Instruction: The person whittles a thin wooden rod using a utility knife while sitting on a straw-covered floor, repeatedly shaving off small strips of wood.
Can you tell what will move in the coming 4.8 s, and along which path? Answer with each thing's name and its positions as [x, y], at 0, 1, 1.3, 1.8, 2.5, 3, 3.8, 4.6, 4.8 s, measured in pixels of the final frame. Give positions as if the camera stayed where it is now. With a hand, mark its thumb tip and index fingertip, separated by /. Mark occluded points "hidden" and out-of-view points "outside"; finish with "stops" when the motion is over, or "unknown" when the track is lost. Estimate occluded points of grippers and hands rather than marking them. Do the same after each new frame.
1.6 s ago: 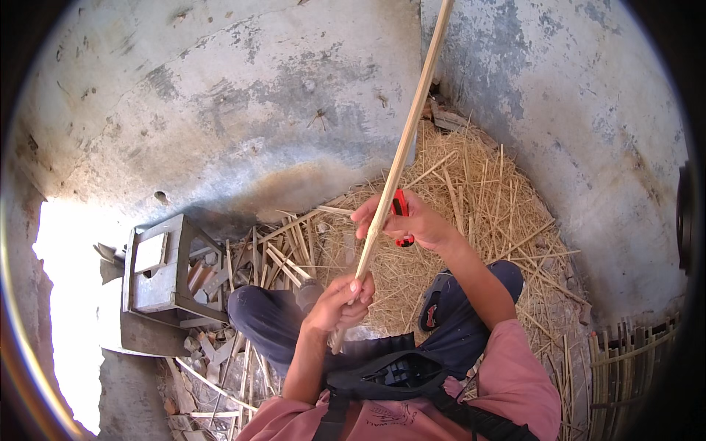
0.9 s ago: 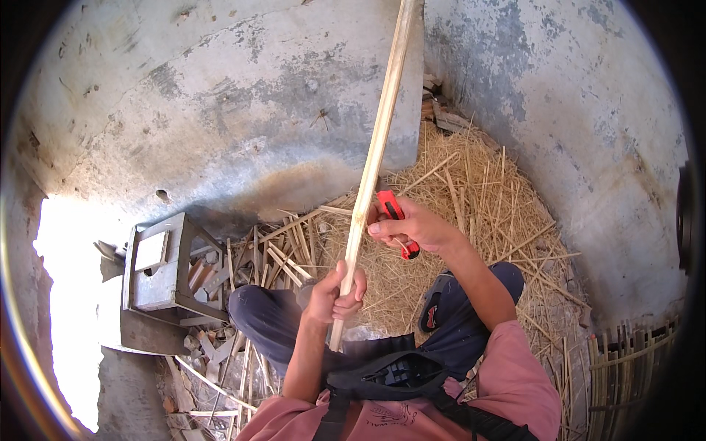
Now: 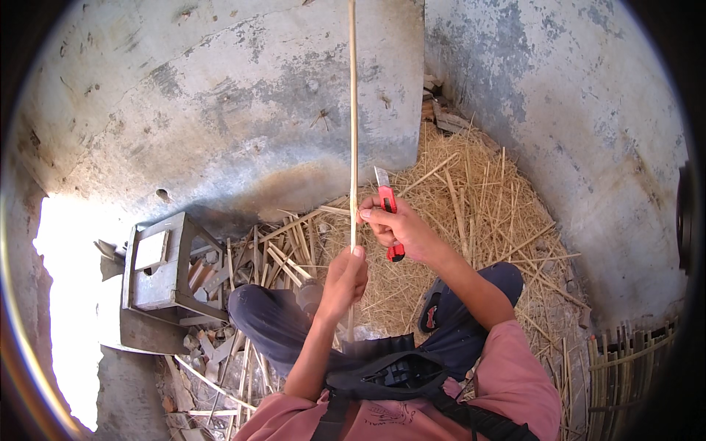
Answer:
long thin wooden rod: [354, 165] [361, 162] [338, 163] [343, 165] [351, 164] [337, 164] [349, 162] [340, 161] [337, 161]
red and black utility knife: [389, 214] [398, 206] [405, 188] [370, 225] [382, 212] [365, 216] [379, 209] [363, 210] [363, 212]
left hand: [355, 245]/[362, 267] [349, 248]/[352, 276] [337, 249]/[346, 276] [364, 260]/[355, 269] [356, 251]/[359, 272] [350, 249]/[360, 272] [347, 247]/[342, 257] [353, 238]/[363, 263] [350, 239]/[360, 262]
right hand: [364, 212]/[361, 219] [377, 209]/[367, 210] [396, 196]/[396, 183] [361, 237]/[359, 212] [361, 223]/[370, 206] [349, 222]/[356, 211] [358, 219]/[364, 205] [352, 214]/[355, 210] [351, 216]/[357, 207]

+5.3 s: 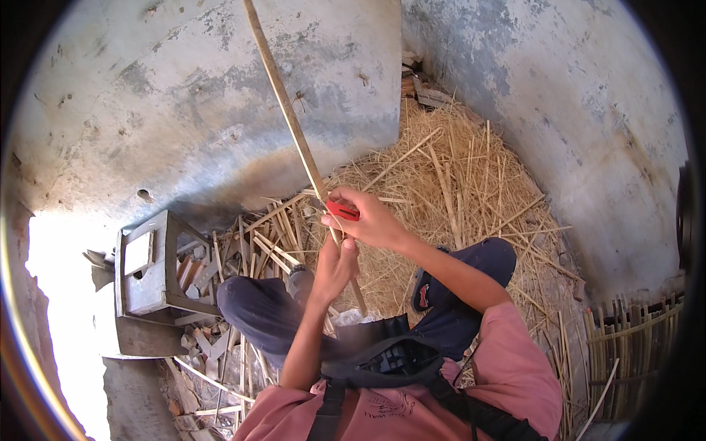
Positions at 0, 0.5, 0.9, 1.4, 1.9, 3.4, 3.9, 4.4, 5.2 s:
long thin wooden rod: [307, 157] [323, 147] [289, 178] [270, 154] [298, 161] [313, 173] [317, 175] [327, 177] [346, 172]
red and black utility knife: [342, 211] [364, 213] [353, 244] [365, 227] [342, 248] [355, 246] [346, 255] [353, 244] [435, 155]
left hand: [347, 236]/[355, 235] [298, 202]/[288, 198] [295, 184]/[292, 168] [299, 194]/[286, 173] [318, 200]/[304, 181] [324, 207]/[326, 182] [325, 208]/[323, 185] [335, 262]/[339, 244] [334, 242]/[347, 253]
right hand: [325, 222]/[330, 206] [349, 219]/[355, 203] [344, 257]/[345, 239] [346, 238]/[348, 222] [336, 255]/[336, 249] [347, 260]/[360, 254] [338, 266]/[343, 257] [346, 253]/[345, 248] [420, 155]/[413, 162]

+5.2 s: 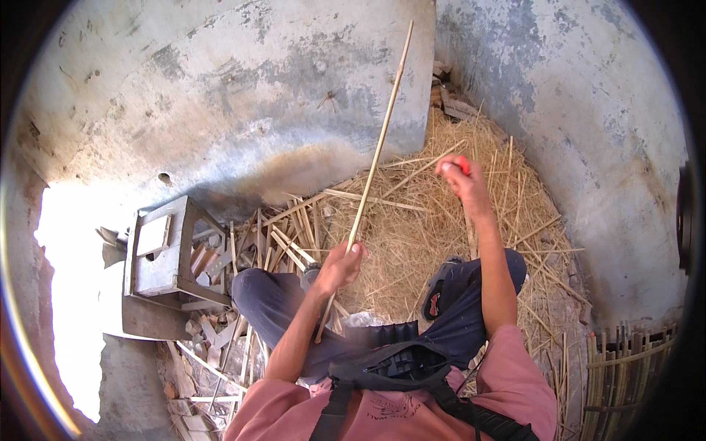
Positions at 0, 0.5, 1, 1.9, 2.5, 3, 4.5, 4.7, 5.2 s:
long thin wooden rod: [372, 174] [325, 173] [354, 174] [361, 171] [364, 171] [362, 170] [327, 203] [320, 201] [342, 195]
red and black utility knife: [461, 165] [504, 166] [406, 202] [372, 242] [378, 233] [376, 230] [433, 162] [406, 169] [376, 241]
left hand: [355, 242]/[366, 254] [331, 233]/[342, 243] [354, 264]/[364, 266] [367, 253]/[361, 248] [374, 254]/[362, 253] [366, 259]/[354, 241] [319, 296]/[325, 311] [333, 289]/[331, 294] [327, 293]/[345, 302]
right hand: [446, 165]/[439, 170] [493, 163]/[494, 162] [397, 215]/[399, 202] [370, 254]/[368, 236] [370, 248]/[369, 228] [364, 241]/[368, 223] [429, 167]/[425, 167] [403, 181]/[398, 167] [364, 258]/[359, 236]

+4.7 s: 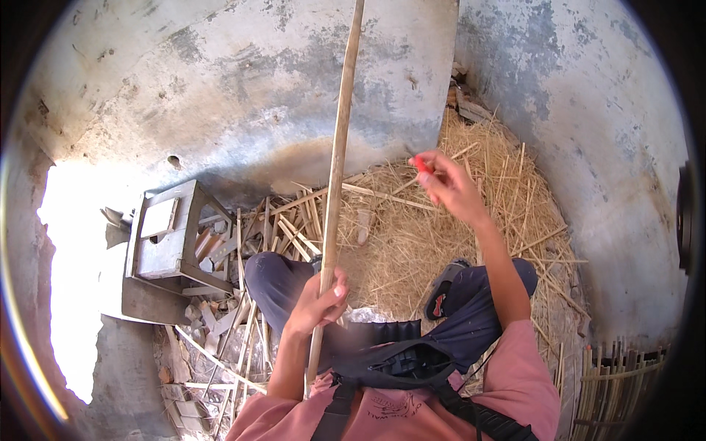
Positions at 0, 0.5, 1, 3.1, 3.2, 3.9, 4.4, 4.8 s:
long thin wooden rod: [334, 193] [359, 188] [388, 186] [355, 183] [354, 183] [341, 178] [332, 178] [348, 177]
red and black utility knife: [422, 166] [390, 236] [408, 213] [374, 231] [374, 232] [362, 225] [359, 225] [369, 219]
left hand: [342, 283]/[339, 288] [339, 286]/[354, 297] [376, 269]/[355, 264] [350, 253]/[350, 264] [349, 253]/[350, 264] [345, 245]/[348, 254] [346, 242]/[348, 243] [340, 245]/[336, 251]
right hand: [419, 178]/[414, 164] [378, 253]/[373, 231] [379, 224]/[378, 210] [367, 240]/[369, 218] [367, 240]/[369, 218] [356, 232]/[357, 212] [349, 236]/[353, 214] [359, 232]/[362, 209]

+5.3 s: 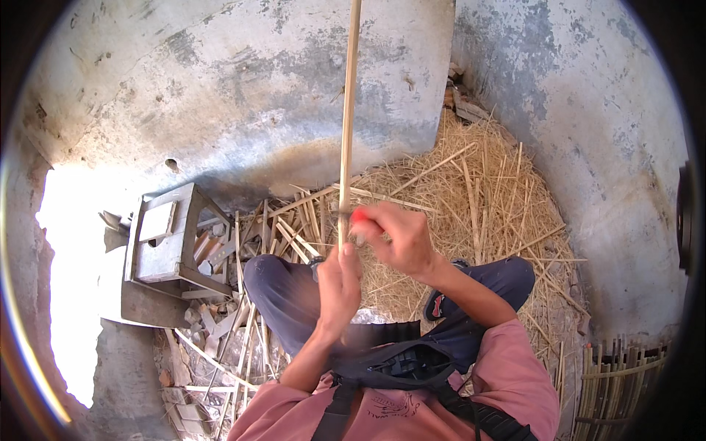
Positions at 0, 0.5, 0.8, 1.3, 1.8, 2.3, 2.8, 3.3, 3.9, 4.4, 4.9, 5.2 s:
long thin wooden rod: [345, 176] [351, 176] [346, 176] [346, 176] [352, 176] [343, 177] [360, 178] [367, 177] [363, 177] [345, 180] [346, 181] [362, 180]
red and black utility knife: [363, 216] [416, 181] [366, 231] [367, 227] [370, 222] [429, 152] [371, 234] [377, 237] [376, 228] [415, 189] [377, 243] [376, 243]
left hand: [348, 247]/[357, 267] [343, 247]/[353, 269] [335, 244]/[355, 265] [343, 248]/[352, 257] [346, 249]/[346, 258] [332, 249]/[334, 261] [344, 251]/[350, 248] [355, 256]/[350, 249] [349, 257]/[346, 258] [333, 258]/[346, 268] [346, 258]/[351, 257] [355, 261]/[352, 257]
right hand: [367, 211]/[368, 197] [406, 185]/[402, 173] [359, 245]/[363, 224] [357, 240]/[364, 223] [360, 232]/[368, 217] [424, 158]/[419, 155] [365, 248]/[368, 227] [368, 249]/[375, 229] [368, 232]/[375, 218] [413, 194]/[416, 181] [370, 253]/[380, 241] [372, 252]/[382, 247]

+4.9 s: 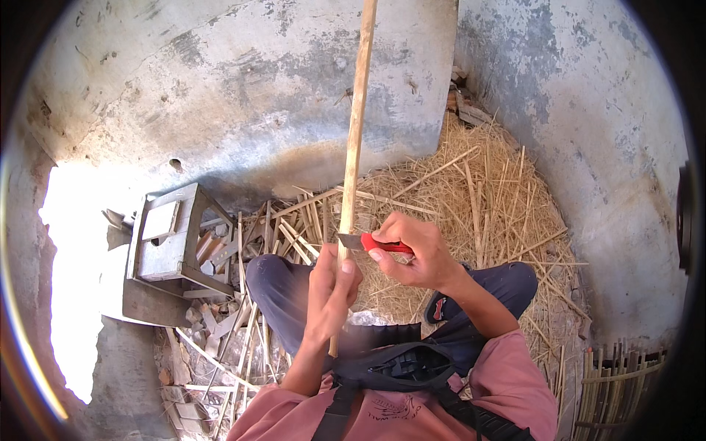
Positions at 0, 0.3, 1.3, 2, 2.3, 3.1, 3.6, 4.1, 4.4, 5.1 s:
long thin wooden rod: [350, 182] [365, 181] [359, 177] [366, 178] [371, 178] [371, 177] [367, 179] stops
red and black utility knife: [379, 244] [379, 243] [401, 228] [401, 229] [396, 232] [443, 187] [378, 235] [375, 243] stops
left hand: [348, 258]/[353, 258] [357, 261]/[354, 257] [355, 252]/[349, 250] [363, 254]/[350, 248] [364, 255]/[352, 251] [353, 252]/[359, 263] [359, 255]/[358, 256] [376, 258]/[350, 248] [380, 255]/[350, 256] [374, 246]/[358, 243]
right hand: [372, 253]/[382, 242] [374, 253]/[384, 248] [379, 236]/[382, 222] [372, 228]/[377, 223] [372, 227]/[380, 222] [416, 184]/[416, 176] [368, 249]/[371, 228] [365, 255]/[366, 229] [365, 255]/[371, 231] [361, 253]/[370, 225]

